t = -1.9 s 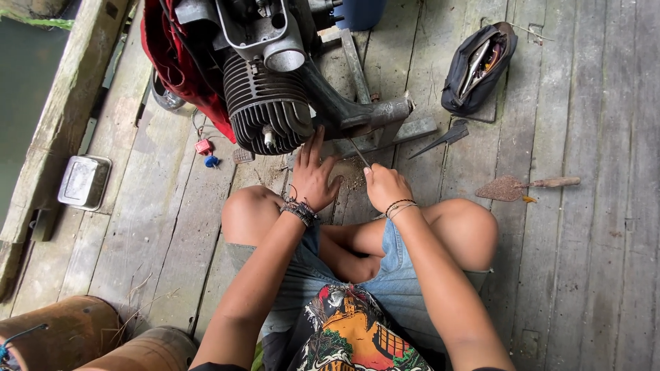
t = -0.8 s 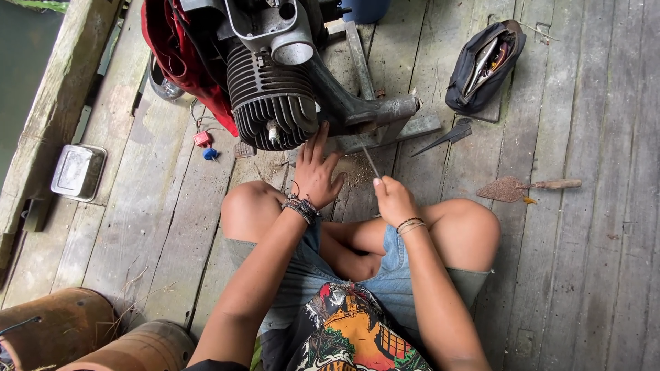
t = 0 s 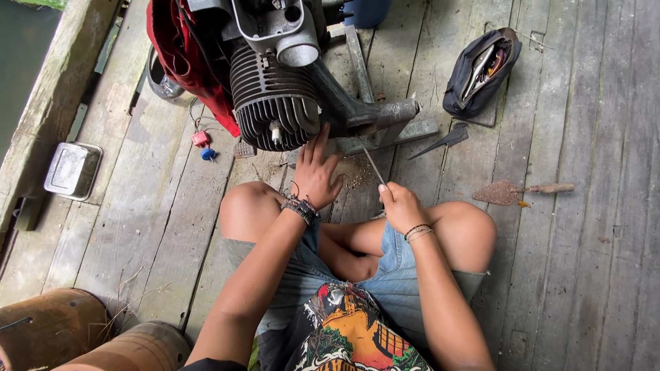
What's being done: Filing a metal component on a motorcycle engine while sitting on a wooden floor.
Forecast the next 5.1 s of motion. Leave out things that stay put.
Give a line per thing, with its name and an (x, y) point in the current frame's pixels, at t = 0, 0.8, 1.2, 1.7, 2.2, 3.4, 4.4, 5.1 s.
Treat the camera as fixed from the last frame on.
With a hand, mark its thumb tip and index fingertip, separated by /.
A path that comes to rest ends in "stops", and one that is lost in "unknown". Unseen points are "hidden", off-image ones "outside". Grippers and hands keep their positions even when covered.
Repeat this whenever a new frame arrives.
thin metal hand file: (374, 168) (378, 169) (375, 154) (374, 156) (368, 155) (370, 141) (365, 134) (377, 141)
right hand: (382, 187)/(383, 204) (386, 193)/(382, 209) (382, 170)/(381, 187) (382, 171)/(378, 189) (375, 165)/(373, 183) (371, 145)/(368, 160) (368, 141)/(375, 158) (389, 153)/(396, 168)

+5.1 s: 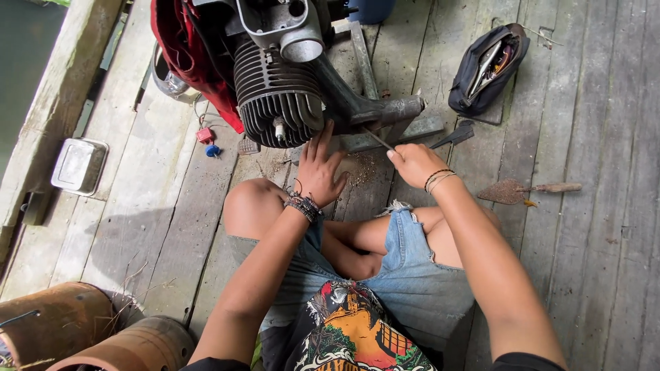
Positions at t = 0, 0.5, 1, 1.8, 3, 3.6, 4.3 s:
thin metal hand file: (381, 140) (377, 143) (395, 147) (381, 165) (374, 161) (380, 152) (380, 169)
right hand: (393, 153)/(400, 168) (390, 155)/(396, 167) (419, 165)/(422, 169) (393, 184)/(393, 202) (385, 175)/(384, 193) (389, 170)/(387, 187) (391, 193)/(383, 171)

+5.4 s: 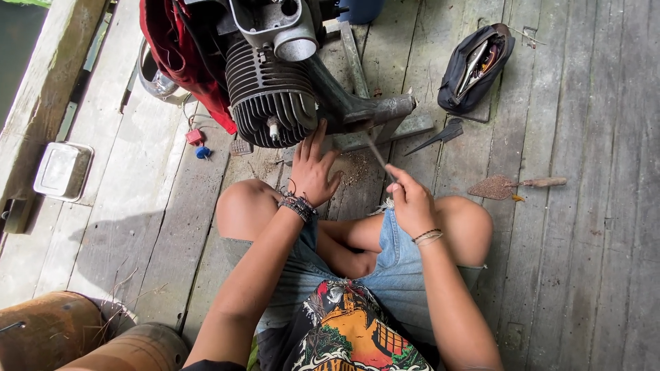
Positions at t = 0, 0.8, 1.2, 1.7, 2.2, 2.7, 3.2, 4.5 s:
thin metal hand file: (378, 157) (376, 152) (380, 154) (374, 152) (372, 152) (370, 152) (361, 148) (367, 135)
right hand: (398, 188)/(386, 167) (394, 170)/(379, 153) (401, 179)/(387, 161) (395, 180)/(383, 163) (388, 174)/(377, 157) (387, 170)/(374, 154) (371, 162)/(358, 148) (376, 154)/(365, 137)

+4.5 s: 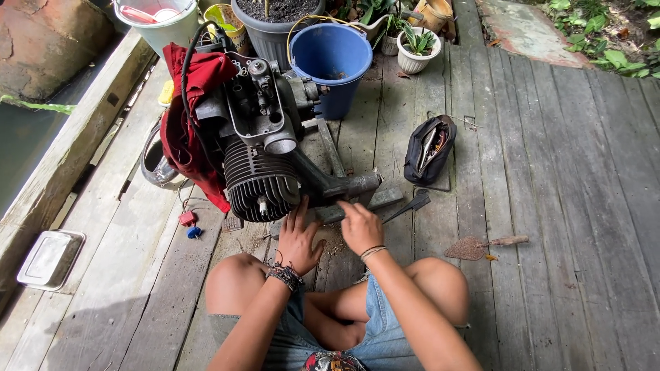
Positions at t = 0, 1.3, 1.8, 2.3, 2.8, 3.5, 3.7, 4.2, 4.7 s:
thin metal hand file: (339, 203) (341, 201) (354, 198) (360, 200) (353, 209) (358, 217) (356, 220) (358, 209) (352, 208)
right hand: (349, 219)/(338, 205) (353, 216)/(340, 204) (379, 213)/(365, 202) (389, 218)/(374, 206) (377, 227)/(361, 215) (381, 238)/(367, 225) (375, 240)/(362, 226) (377, 228)/(365, 214) (357, 216)/(346, 205)

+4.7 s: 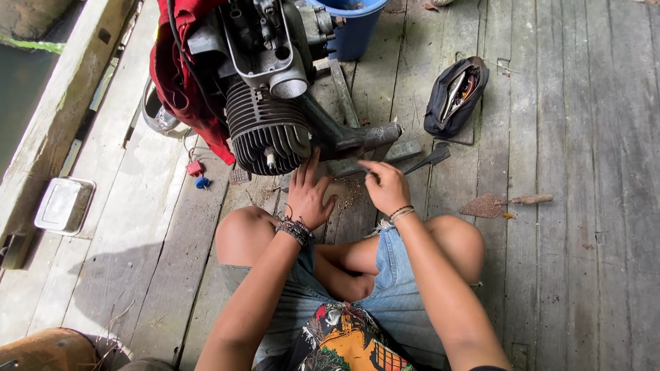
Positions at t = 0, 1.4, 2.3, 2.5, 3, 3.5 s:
thin metal hand file: (365, 168) (371, 173) (371, 186) (372, 176) (361, 168) (355, 167)
right hand: (370, 177)/(359, 164) (390, 192)/(377, 180) (391, 209)/(380, 196) (389, 199)/(378, 185) (365, 177)/(354, 164) (355, 176)/(348, 162)

